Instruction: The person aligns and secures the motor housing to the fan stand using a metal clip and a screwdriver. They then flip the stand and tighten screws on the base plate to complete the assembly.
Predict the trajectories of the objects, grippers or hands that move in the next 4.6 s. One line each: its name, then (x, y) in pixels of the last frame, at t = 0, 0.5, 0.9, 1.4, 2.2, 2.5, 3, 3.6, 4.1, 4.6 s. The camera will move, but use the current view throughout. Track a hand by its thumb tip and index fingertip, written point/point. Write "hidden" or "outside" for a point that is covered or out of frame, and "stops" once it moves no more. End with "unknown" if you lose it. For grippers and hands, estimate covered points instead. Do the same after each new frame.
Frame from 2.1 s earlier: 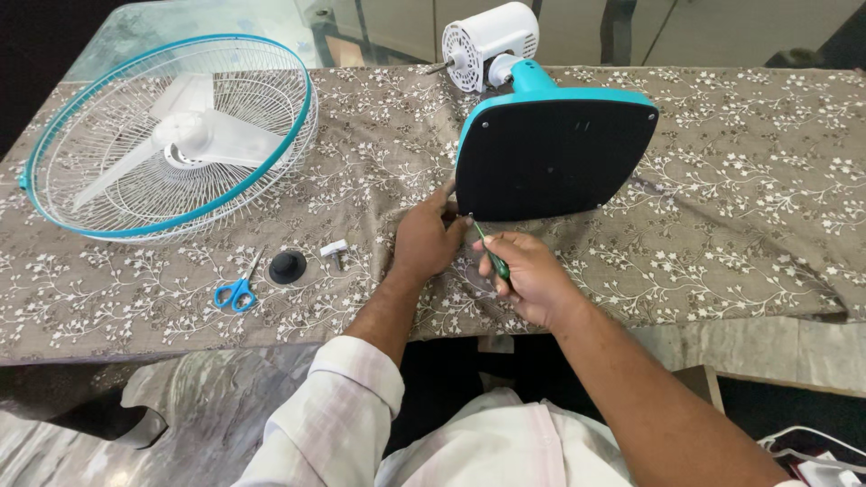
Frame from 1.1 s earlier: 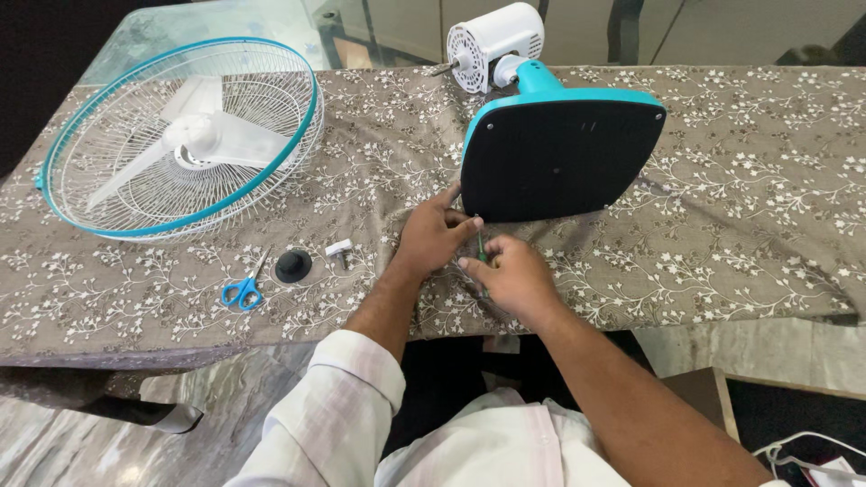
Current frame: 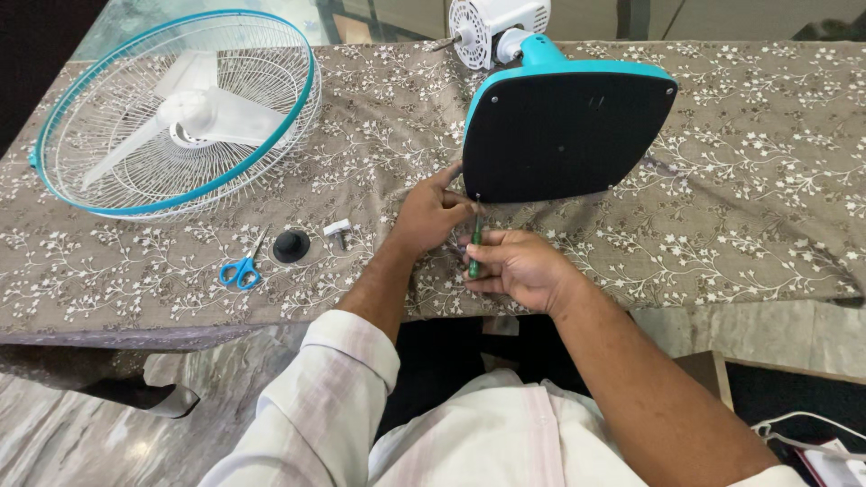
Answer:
green-handled screwdriver: (476, 245) (476, 245) (478, 243) (481, 244) (475, 241) (473, 240) (471, 243) (648, 185) (620, 179) (619, 178)
left hand: (473, 210)/(462, 158) (471, 209)/(462, 158) (480, 207)/(460, 161) (479, 206)/(454, 163) (468, 204)/(456, 158) (474, 202)/(459, 162) (466, 202)/(458, 162) (472, 201)/(467, 187) (472, 194)/(457, 204) (474, 196)/(463, 199)
right hand: (474, 247)/(463, 244) (471, 248)/(460, 243) (471, 241)/(470, 244) (486, 242)/(467, 235) (471, 236)/(466, 232) (470, 236)/(468, 231) (469, 239)/(465, 234) (619, 192)/(652, 166) (602, 195)/(621, 175) (601, 194)/(618, 177)

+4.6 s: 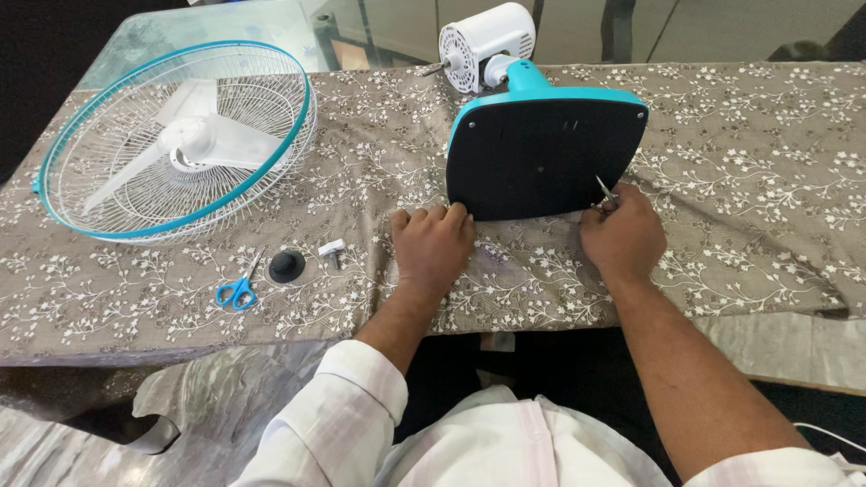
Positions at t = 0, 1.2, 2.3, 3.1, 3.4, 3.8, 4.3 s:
green-handled screwdriver: (609, 198) (606, 197) (640, 197) (468, 195) (475, 180) (471, 178) (473, 188)
left hand: (467, 216)/(456, 220) (450, 207)/(444, 204) (482, 174)/(440, 96) (462, 160)/(464, 102) (473, 178)/(459, 106) (472, 173)/(457, 108) (468, 171)/(455, 109)
right hand: (592, 213)/(608, 196) (594, 215)/(608, 201) (633, 200)/(644, 176) (468, 203)/(466, 183) (480, 185)/(463, 184) (477, 172)/(458, 177) (477, 175)/(457, 176)

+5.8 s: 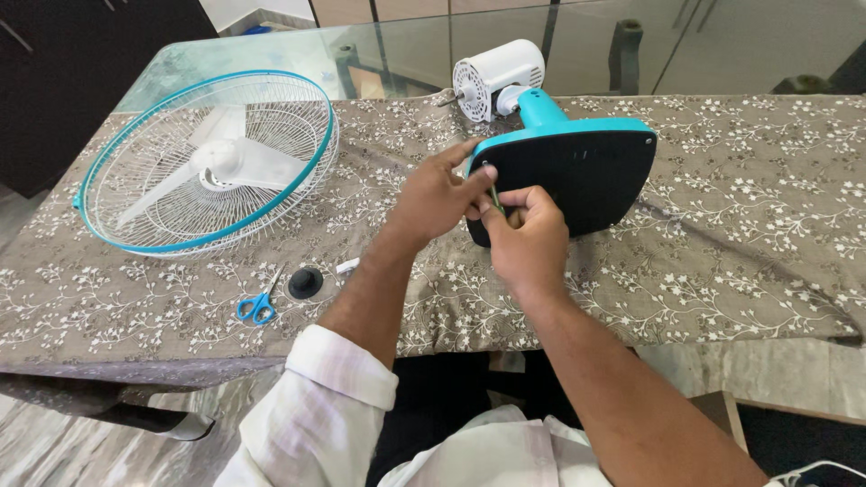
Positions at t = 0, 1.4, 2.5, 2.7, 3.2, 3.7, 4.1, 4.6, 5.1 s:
green-handled screwdriver: (497, 202) (493, 216) (497, 211) (493, 210) (494, 208) (489, 210) (562, 187) (525, 159) (514, 165)
left hand: (488, 176)/(481, 144) (488, 178)/(477, 141) (484, 179)/(478, 144) (491, 173)/(482, 134) (483, 173)/(474, 144) (487, 179)/(471, 138) (483, 171)/(466, 156) (486, 167)/(481, 153) (480, 162)/(469, 161)
right hand: (483, 208)/(496, 209) (503, 220)/(484, 219) (504, 219)/(515, 212) (499, 221)/(517, 217) (497, 223)/(510, 223) (497, 221)/(502, 223) (552, 218)/(544, 209) (528, 196)/(534, 164) (522, 200)/(527, 165)

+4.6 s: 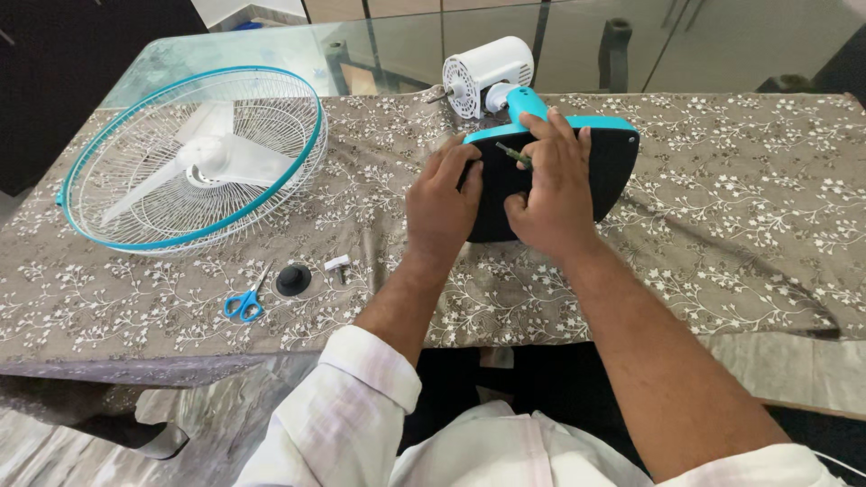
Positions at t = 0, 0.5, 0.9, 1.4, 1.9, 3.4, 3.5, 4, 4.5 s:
green-handled screwdriver: (517, 156) (506, 161) (501, 163) (498, 163) (503, 167) (499, 167) stops
left hand: (478, 163)/(473, 149) (472, 158)/(462, 157) (472, 156)/(457, 155) (465, 150)/(460, 161) (476, 162)/(464, 150) (476, 170)/(476, 146) (470, 164)/(474, 145) (474, 161)/(468, 153) (476, 156)/(464, 160)

